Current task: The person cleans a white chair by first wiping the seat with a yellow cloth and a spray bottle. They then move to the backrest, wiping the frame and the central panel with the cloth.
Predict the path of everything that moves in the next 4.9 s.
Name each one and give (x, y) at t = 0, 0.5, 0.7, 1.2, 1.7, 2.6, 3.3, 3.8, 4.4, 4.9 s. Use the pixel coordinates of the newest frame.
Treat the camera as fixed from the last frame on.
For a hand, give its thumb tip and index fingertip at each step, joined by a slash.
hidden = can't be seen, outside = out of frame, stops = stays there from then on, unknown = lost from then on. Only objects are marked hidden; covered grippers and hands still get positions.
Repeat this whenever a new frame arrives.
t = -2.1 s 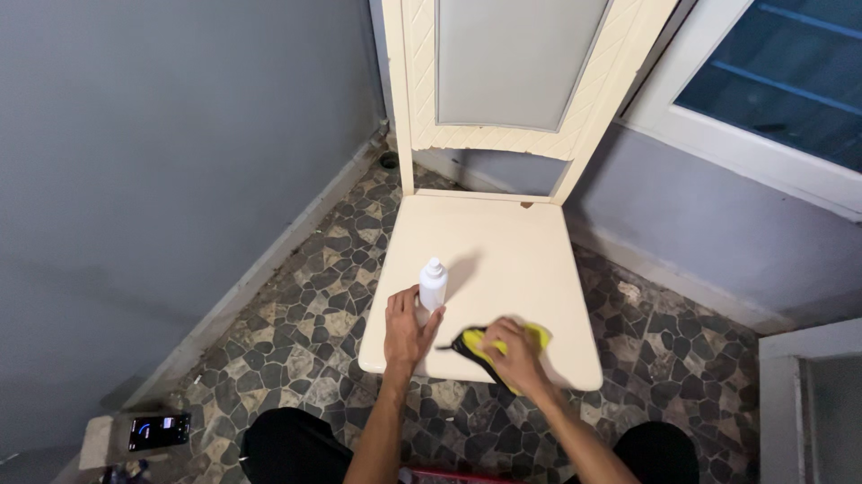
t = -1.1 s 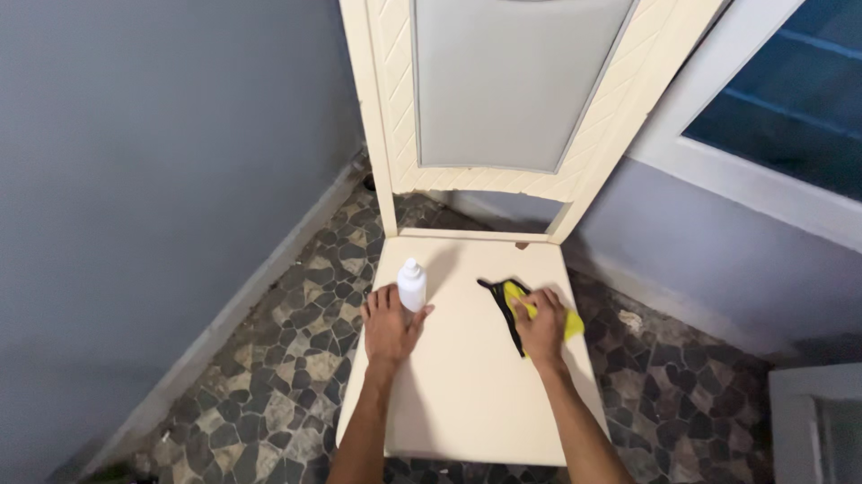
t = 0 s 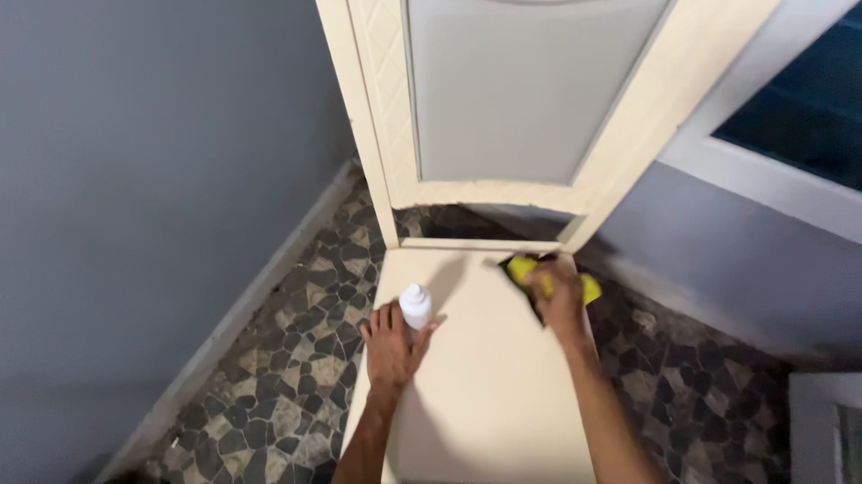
yellow cloth with black trim: (551, 284) (558, 428) (568, 381) (591, 398) (505, 431) (395, 381) (392, 369) (445, 373) (459, 344) (472, 392)
white spray bottle: (415, 307) (416, 319) (434, 351) (455, 379) (455, 379) (543, 356) (560, 364) (564, 362) (569, 361) (573, 364)
left hand: (435, 331)/(399, 309) (436, 332)/(401, 312) (451, 353)/(418, 331) (463, 386)/(421, 355) (434, 404)/(419, 385) (446, 392)/(421, 345) (433, 366)/(395, 334) (493, 381)/(472, 332) (496, 352)/(481, 316) (513, 405)/(498, 362)
right hand: (535, 286)/(531, 277) (541, 425)/(548, 423) (541, 372)/(548, 371) (566, 387)/(576, 391) (495, 413)/(496, 402) (518, 338)/(554, 317) (533, 368)/(566, 361) (537, 368)/(567, 364) (542, 370)/(572, 365) (543, 369)/(574, 367)

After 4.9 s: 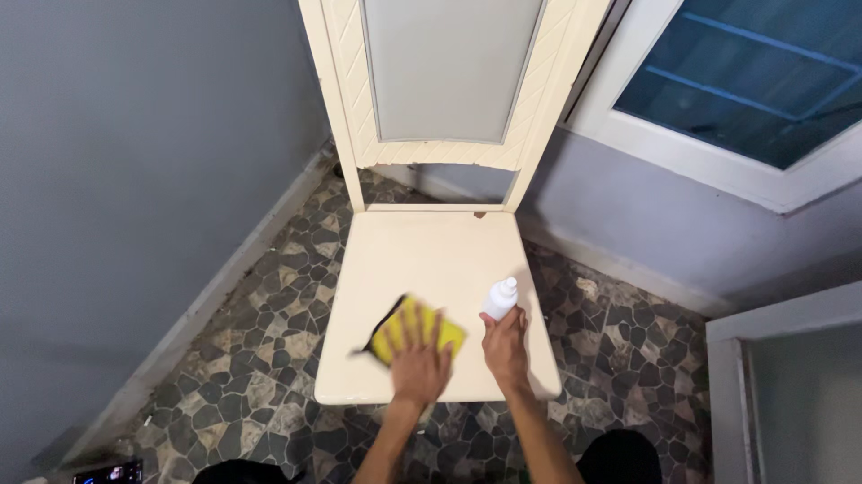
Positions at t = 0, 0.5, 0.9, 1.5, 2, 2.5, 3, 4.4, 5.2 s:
yellow cloth with black trim: (415, 332) (378, 354) (363, 319) (351, 345) (418, 331) (430, 363) (384, 360) (380, 249) (449, 326)
white spray bottle: (500, 300) (498, 299) (496, 301) (493, 300) (490, 305) (491, 301) (492, 300) (485, 244) (486, 247)
left hand: (451, 341)/(437, 305) (415, 352)/(394, 316) (398, 315)/(378, 284) (381, 341)/(367, 312) (449, 348)/(445, 315) (463, 381)/(452, 340) (419, 375)/(408, 338) (410, 243)/(385, 219) (484, 353)/(479, 321)
right hand: (481, 316)/(507, 312) (480, 315)/(507, 310) (479, 316)/(507, 310) (476, 313)/(504, 305) (472, 319)/(502, 310) (471, 316)/(502, 305) (471, 315)/(502, 304) (467, 263)/(500, 252) (468, 265)/(497, 251)

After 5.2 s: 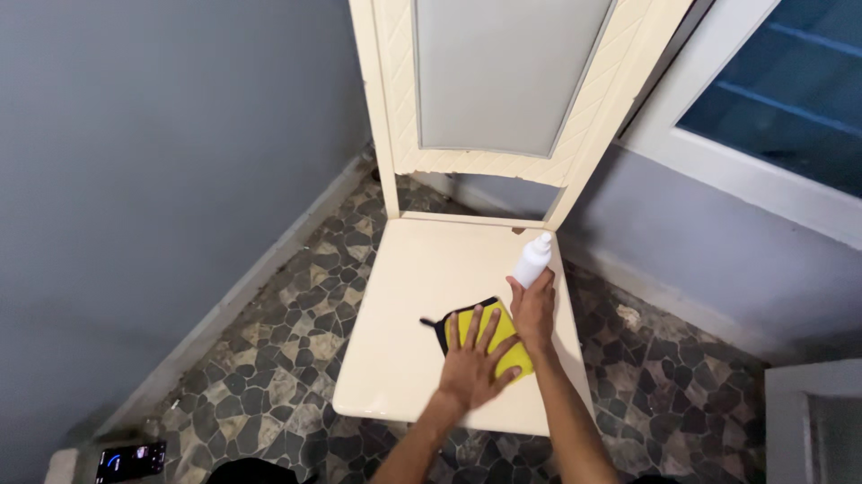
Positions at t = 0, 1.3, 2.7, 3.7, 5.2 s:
yellow cloth with black trim: (485, 339) (467, 351) (475, 372) (452, 330) (409, 275)
white spray bottle: (532, 261) (544, 320) (564, 323) (567, 323) (536, 257)
left hand: (519, 371)/(516, 337) (505, 371)/(503, 334) (510, 399)/(509, 359) (485, 351)/(459, 311) (440, 271)/(407, 250)
right hand: (509, 277)/(540, 265) (518, 338)/(550, 333) (539, 344)/(570, 342) (542, 345)/(569, 335) (515, 274)/(542, 256)

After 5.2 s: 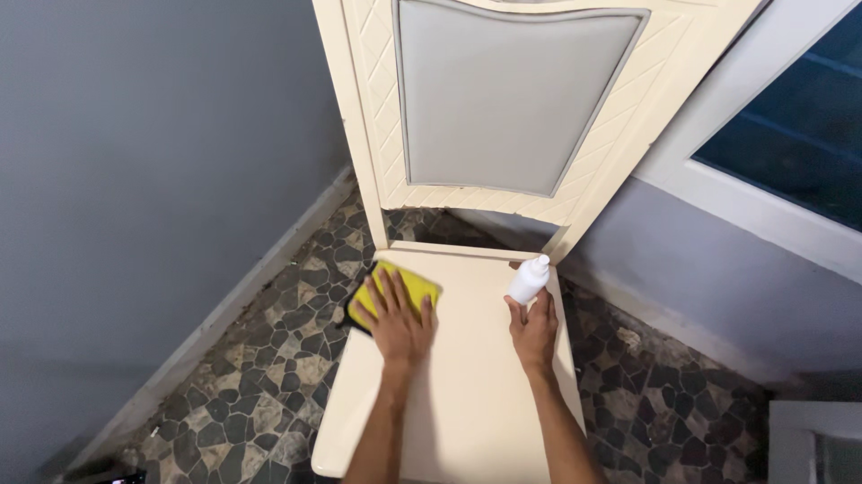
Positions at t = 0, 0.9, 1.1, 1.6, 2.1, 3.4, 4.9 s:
yellow cloth with black trim: (393, 298) (434, 387) (362, 361) (447, 390) (466, 405) (488, 373) (537, 326)
white spray bottle: (528, 281) (530, 379) (549, 390) (547, 401) (546, 402) (395, 382) (394, 299)
left hand: (426, 296)/(392, 271) (463, 413)/(459, 367) (401, 370)/(388, 331) (477, 417)/(472, 373) (501, 422)/(488, 379) (417, 365)/(392, 333) (417, 315)/(389, 298)
right hand: (506, 298)/(535, 281) (508, 374)/(531, 357) (522, 382)/(541, 368) (518, 388)/(543, 372) (514, 386)/(540, 371) (463, 390)/(469, 356) (515, 334)/(522, 310)

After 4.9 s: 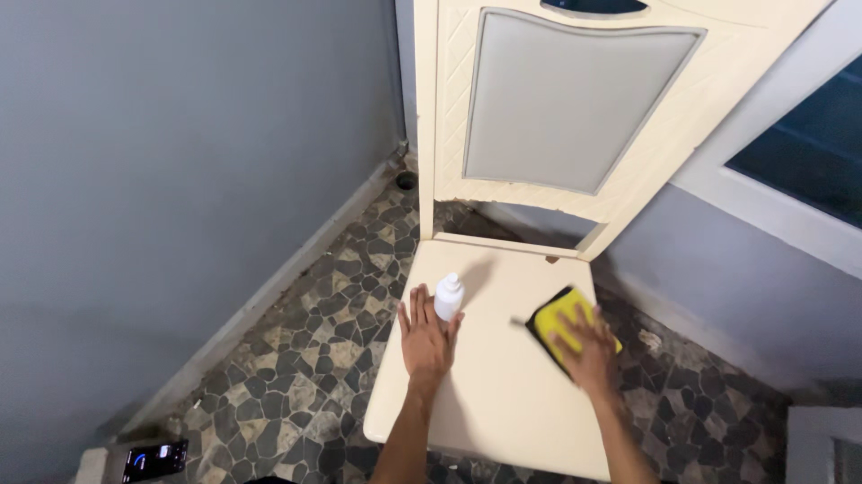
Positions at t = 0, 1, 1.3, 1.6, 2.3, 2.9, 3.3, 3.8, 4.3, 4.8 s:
yellow cloth with black trim: (572, 329) (545, 344) (590, 366) (556, 417) (586, 402) (591, 408) (532, 388) (584, 363) (562, 396) (502, 413)
left hand: (458, 313)/(430, 296) (458, 315)/(426, 292) (458, 317)/(421, 290) (450, 362)/(419, 326) (457, 380)/(421, 343) (458, 383)/(422, 344) (458, 385)/(424, 345) (459, 383)/(424, 344) (442, 374)/(425, 342) (525, 425)/(527, 388)
right hand: (551, 336)/(558, 314) (524, 362)/(530, 335) (558, 369)/(572, 349) (531, 436)/(531, 407) (572, 413)/(563, 396) (572, 423)/(564, 398) (510, 403)/(507, 376) (555, 360)/(574, 338) (550, 403)/(544, 393) (572, 391)/(569, 382)

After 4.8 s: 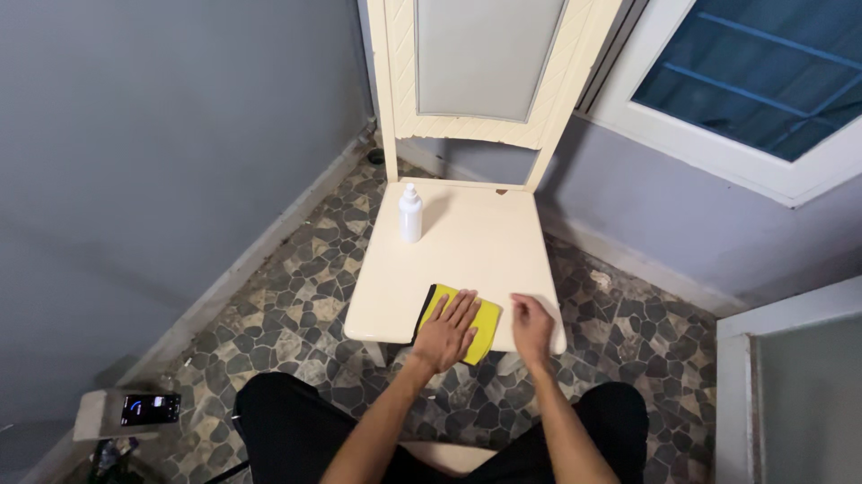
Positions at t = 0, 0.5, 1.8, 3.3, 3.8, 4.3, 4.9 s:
yellow cloth with black trim: (457, 323) (415, 312) (375, 295) (392, 292) (466, 328) (406, 314) (432, 330)
white spray bottle: (409, 214) (409, 214) (409, 214) (409, 214) (409, 214) (409, 214) (466, 233)
left hand: (476, 330)/(478, 300) (430, 313)/(409, 286) (390, 289)/(362, 270) (414, 286)/(401, 263) (493, 334)/(492, 304) (433, 314)/(415, 282) (439, 323)/(417, 300)
right hand: (517, 303)/(514, 296) (513, 303)/(520, 309) (516, 306)/(516, 303) (517, 305)/(523, 309) (517, 304)/(521, 306) (436, 249)/(461, 219) (466, 218)/(476, 213)

